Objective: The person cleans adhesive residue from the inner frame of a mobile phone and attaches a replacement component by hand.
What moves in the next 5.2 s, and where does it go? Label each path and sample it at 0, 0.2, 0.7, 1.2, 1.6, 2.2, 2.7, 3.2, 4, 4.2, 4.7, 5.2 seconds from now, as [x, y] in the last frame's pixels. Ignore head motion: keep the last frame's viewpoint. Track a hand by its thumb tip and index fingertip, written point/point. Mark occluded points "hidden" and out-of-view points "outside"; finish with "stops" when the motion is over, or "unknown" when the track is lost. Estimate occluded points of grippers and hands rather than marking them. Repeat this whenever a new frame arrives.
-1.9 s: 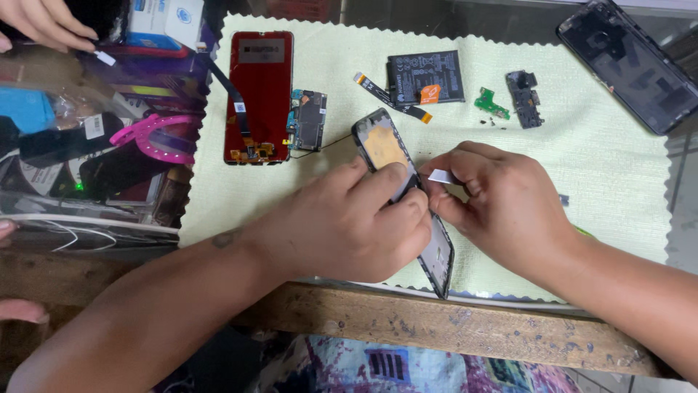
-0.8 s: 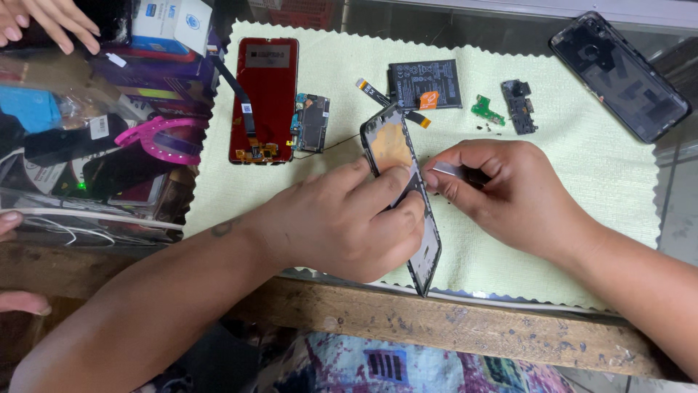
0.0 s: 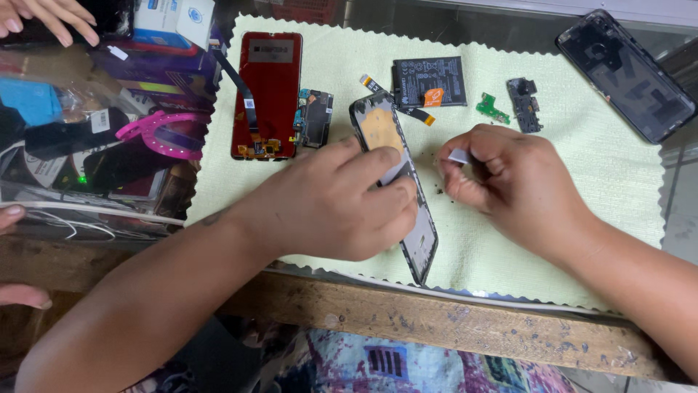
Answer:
phone inner frame: [397, 186] [392, 193] [388, 188] [382, 190] stops
silver utility knife: [502, 171] [501, 177] [493, 180] [488, 180] [494, 180] [492, 184] [490, 183] [490, 184] [492, 184] [491, 181] [490, 186] [490, 188]
left hand: [400, 196]/[385, 195] [395, 201]/[389, 202] [383, 198]/[389, 197] [377, 197]/[387, 196] [378, 194]/[384, 197] [376, 194]/[377, 197] [379, 192]/[387, 196] [376, 194]/[384, 197] [374, 194]/[384, 198] stops
right hand: [441, 177]/[448, 163] [446, 177]/[448, 161] [425, 189]/[415, 179] [420, 186]/[412, 177] [421, 196]/[413, 187] [423, 196]/[415, 189] [423, 195]/[413, 190] [427, 197]/[415, 190] [421, 206]/[414, 198] [420, 200]/[414, 192] [421, 192]/[415, 187] [425, 195]/[416, 189]

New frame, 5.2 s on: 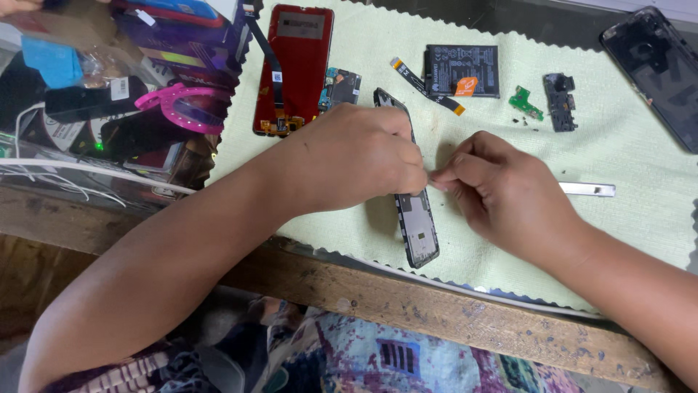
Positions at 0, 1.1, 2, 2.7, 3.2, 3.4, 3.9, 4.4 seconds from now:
left hand: [398, 181]/[404, 187] [396, 177]/[401, 185] [397, 181]/[401, 190] [397, 184]/[399, 190] [404, 185]/[413, 184] [408, 184]/[410, 183] [409, 186]/[417, 186] [410, 191]/[412, 187]
right hand: [451, 188]/[443, 181] [446, 193]/[440, 184] [445, 195]/[447, 187] [447, 194]/[451, 186] [442, 193]/[448, 188] [447, 196]/[446, 189] [448, 191]/[444, 184] [453, 204]/[449, 195]

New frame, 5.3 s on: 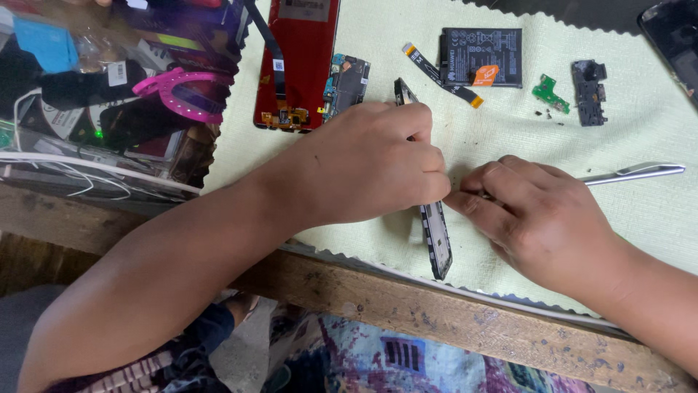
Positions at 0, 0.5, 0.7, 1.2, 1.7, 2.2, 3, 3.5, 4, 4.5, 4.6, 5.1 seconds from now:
silver utility knife: [567, 182] [552, 190] [564, 188] [539, 196] [560, 188] [587, 177] [557, 192] [570, 192] [551, 189] [540, 190] stops
right hand: [477, 210]/[458, 198] [468, 205]/[456, 189] [476, 211]/[451, 191] [462, 201]/[475, 188] [459, 207]/[470, 197] [468, 194]/[482, 181] [465, 202]/[462, 192] [475, 216]/[451, 193] [467, 204]/[457, 191] [463, 197]/[455, 189] [453, 199]/[458, 190] [456, 198]/[454, 186]

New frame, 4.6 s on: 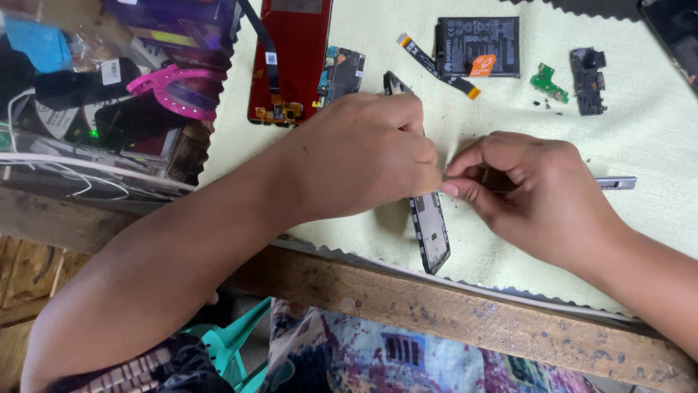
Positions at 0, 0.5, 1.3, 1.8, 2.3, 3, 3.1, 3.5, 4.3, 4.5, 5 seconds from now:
phone inner frame: [418, 175] [415, 176] [416, 175] [416, 174] [414, 175] [413, 174] [413, 174] [413, 176] [405, 161] [401, 122] [401, 141]
silver utility knife: [538, 183] [540, 181] [540, 181] [542, 178] [538, 180] [540, 180] [538, 181] [534, 182] [562, 178] [551, 192] [562, 171]
left hand: [423, 189]/[414, 184] [420, 187]/[410, 187] [416, 185]/[408, 187] [416, 182]/[412, 185] [414, 184]/[407, 187] [418, 187]/[410, 189] [412, 184]/[405, 187] [410, 182]/[411, 183] [402, 167]/[406, 173] [384, 134]/[401, 136] [388, 142]/[399, 155]
right hand: [451, 190]/[456, 181] [454, 189]/[451, 177] [452, 188]/[452, 176] [452, 183]/[454, 172] [452, 183]/[449, 174] [450, 187]/[449, 176] [449, 197]/[452, 187] [444, 200]/[447, 187] [466, 173]/[465, 169] [457, 209]/[455, 196] [469, 180]/[472, 165]

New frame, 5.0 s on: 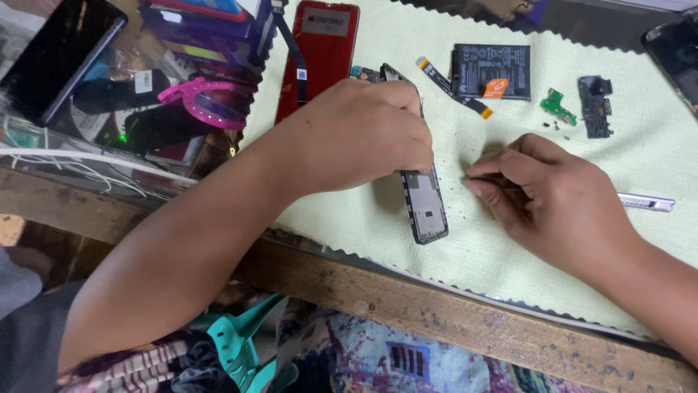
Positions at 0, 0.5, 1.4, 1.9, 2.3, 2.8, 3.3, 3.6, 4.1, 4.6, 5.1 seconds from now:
silver utility knife: [568, 191] [567, 195] [546, 185] [533, 198] [532, 193] [535, 187] stops
left hand: [404, 157]/[413, 169] [404, 166]/[426, 170] [404, 176]/[416, 184] [401, 178]/[412, 186] [398, 184]/[415, 186] [413, 182]/[421, 186] [417, 183]/[433, 187] [419, 184]/[424, 187] [429, 192]/[433, 186] [429, 192]/[435, 185] [419, 182]/[429, 183]
right hand: [479, 196]/[482, 182] [469, 189]/[482, 175] [496, 181]/[488, 170] [461, 193]/[453, 183] [457, 191]/[449, 183] [455, 188]/[450, 177] [454, 194]/[450, 180] [456, 195]/[451, 182] [455, 193]/[452, 180] [452, 195]/[453, 183] [454, 200]/[451, 189]

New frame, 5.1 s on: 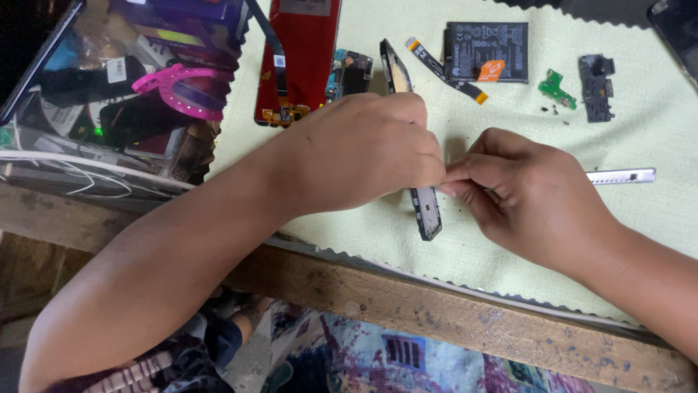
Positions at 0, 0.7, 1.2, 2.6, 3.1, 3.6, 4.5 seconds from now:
silver utility knife: [548, 180] [549, 186] [545, 189] [571, 192] [549, 185] stops
left hand: [420, 179]/[431, 180] [420, 175]/[427, 178] [415, 176]/[420, 183] [412, 175]/[410, 183] [415, 175]/[422, 183] stops
right hand: [456, 196]/[453, 184] [461, 203]/[455, 191] [460, 206]/[451, 193] [467, 209]/[453, 207] [462, 193]/[453, 179] [460, 198]/[452, 187] [460, 189]/[451, 173]

